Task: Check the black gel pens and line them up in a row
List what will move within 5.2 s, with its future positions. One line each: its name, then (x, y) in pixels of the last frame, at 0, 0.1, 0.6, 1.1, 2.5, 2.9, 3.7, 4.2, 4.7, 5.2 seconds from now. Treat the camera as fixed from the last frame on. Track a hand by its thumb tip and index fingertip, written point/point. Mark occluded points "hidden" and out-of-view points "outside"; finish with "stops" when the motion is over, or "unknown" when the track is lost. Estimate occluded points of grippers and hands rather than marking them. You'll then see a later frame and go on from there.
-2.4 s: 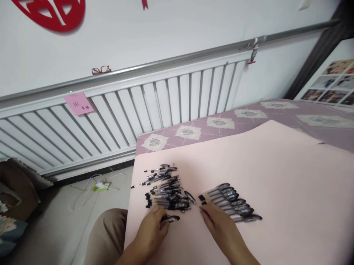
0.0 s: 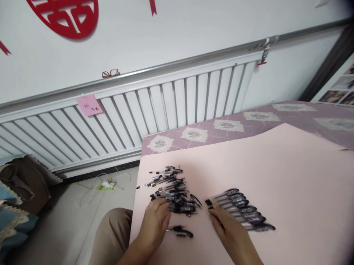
black gel pen: (169, 230) (169, 230) (169, 230) (169, 230) (171, 230) (171, 236) (178, 238) (178, 236) stops
left hand: (168, 214)/(171, 204) (166, 207)/(167, 194) (160, 197)/(162, 190) (161, 188)/(164, 190) (169, 230)/(173, 230) (171, 237)/(173, 240) (176, 244)/(185, 242) (176, 240)/(184, 241) stops
right hand: (212, 215)/(208, 212) (212, 215)/(209, 212) (210, 215)/(207, 211) (211, 215)/(207, 212) (197, 226)/(193, 222) (195, 232)/(190, 228) (195, 242)/(193, 242) (192, 237)/(193, 244) (192, 237)/(192, 238) (191, 236)/(195, 243)

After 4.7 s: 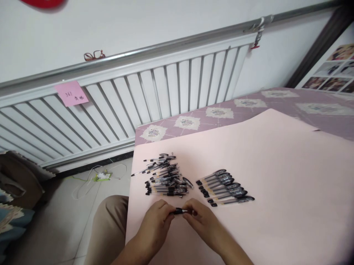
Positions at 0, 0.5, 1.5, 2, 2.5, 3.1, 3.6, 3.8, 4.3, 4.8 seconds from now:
black gel pen: (173, 212) (174, 211) (175, 212) (173, 212) (161, 205) (167, 210) (171, 212) (172, 213) (175, 209) (173, 209)
clear pen cap with black clip: hidden hidden hidden hidden (174, 211) (186, 208) (182, 211) (182, 212) (187, 209) (182, 209)
left hand: (172, 214)/(178, 212) (172, 215)/(178, 214) (173, 215)/(178, 213) (170, 216)/(176, 215) (160, 207)/(168, 200) (165, 211)/(171, 210) (167, 215)/(174, 210) (167, 216)/(174, 207) (170, 212)/(173, 207) (167, 211)/(169, 213)
right hand: (184, 212)/(184, 212) (184, 210)/(187, 216) (184, 210)/(188, 220) (182, 211)/(184, 218) (177, 213)/(175, 209) (187, 208)/(183, 207) (186, 213)/(180, 211) (184, 214)/(177, 212) (187, 209)/(181, 208) (186, 210)/(181, 208)

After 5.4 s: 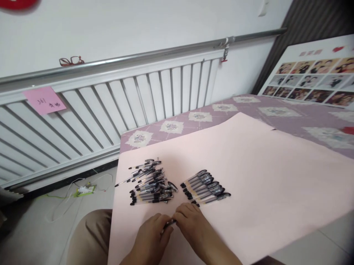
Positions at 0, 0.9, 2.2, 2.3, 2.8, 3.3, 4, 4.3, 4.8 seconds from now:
black gel pen: (169, 224) (214, 205) hidden hidden hidden hidden hidden hidden (210, 200)
left hand: (168, 227)/(172, 219) (183, 228)/(187, 214) (209, 208)/(203, 184) (213, 210)/(205, 182) (210, 205)/(206, 182) (213, 206)/(206, 177) (209, 181)/(209, 172) (201, 184)/(202, 173) (188, 203)/(191, 202)
right hand: (176, 220)/(174, 219) (230, 204)/(228, 191) (221, 201)/(218, 184) (220, 200)/(216, 184) (218, 198)/(214, 184) (223, 203)/(221, 184) (223, 201)/(218, 184) (219, 199)/(218, 182) (231, 200)/(225, 185)

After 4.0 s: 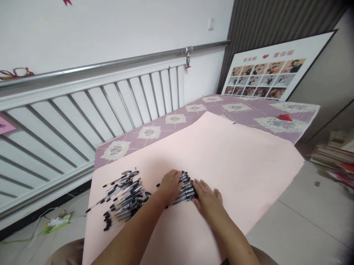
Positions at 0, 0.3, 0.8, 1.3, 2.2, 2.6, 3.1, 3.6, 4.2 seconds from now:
left hand: (182, 182)/(183, 173) (174, 186)/(176, 175) (165, 209)/(168, 208) (170, 209)/(171, 206) (152, 199)/(156, 183) (154, 201)/(157, 185) (157, 197)/(158, 182) (144, 222)/(154, 208) (127, 260)/(138, 255)
right hand: (197, 198)/(192, 182) (193, 197)/(191, 181) (202, 196)/(197, 183) (200, 193)/(194, 182) (193, 182)/(189, 173) (187, 178)/(183, 170) (190, 178)/(185, 170) (194, 182)/(192, 179) (189, 205)/(193, 203)

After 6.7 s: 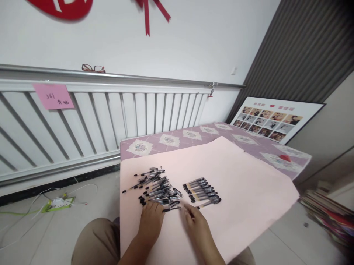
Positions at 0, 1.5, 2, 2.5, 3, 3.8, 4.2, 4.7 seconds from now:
black gel pen: (164, 211) (161, 221) (160, 222) (157, 222) (156, 222) (165, 218) stops
left hand: (162, 211)/(164, 210) (163, 220)/(168, 216) (166, 220)/(169, 217) (165, 219)/(169, 218) (165, 219)/(167, 220) (167, 220)/(167, 213) (167, 222)/(168, 221) (165, 221)/(166, 222)
right hand: (187, 211)/(182, 207) (174, 216)/(175, 216) (171, 217)/(171, 218) (170, 219)/(169, 220) (168, 218)/(169, 223) (173, 216)/(173, 219) (176, 216)/(181, 226) (177, 215)/(176, 217)

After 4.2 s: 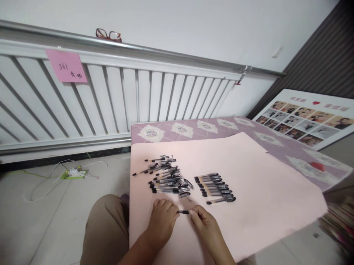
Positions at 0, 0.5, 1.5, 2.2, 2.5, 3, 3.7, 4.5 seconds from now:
right hand: (189, 210)/(194, 221) (191, 210)/(190, 210) (191, 207)/(193, 219) (191, 209)/(189, 210) (188, 208)/(192, 217) (187, 208)/(185, 210) (196, 200)/(192, 200) (194, 204)/(192, 202)

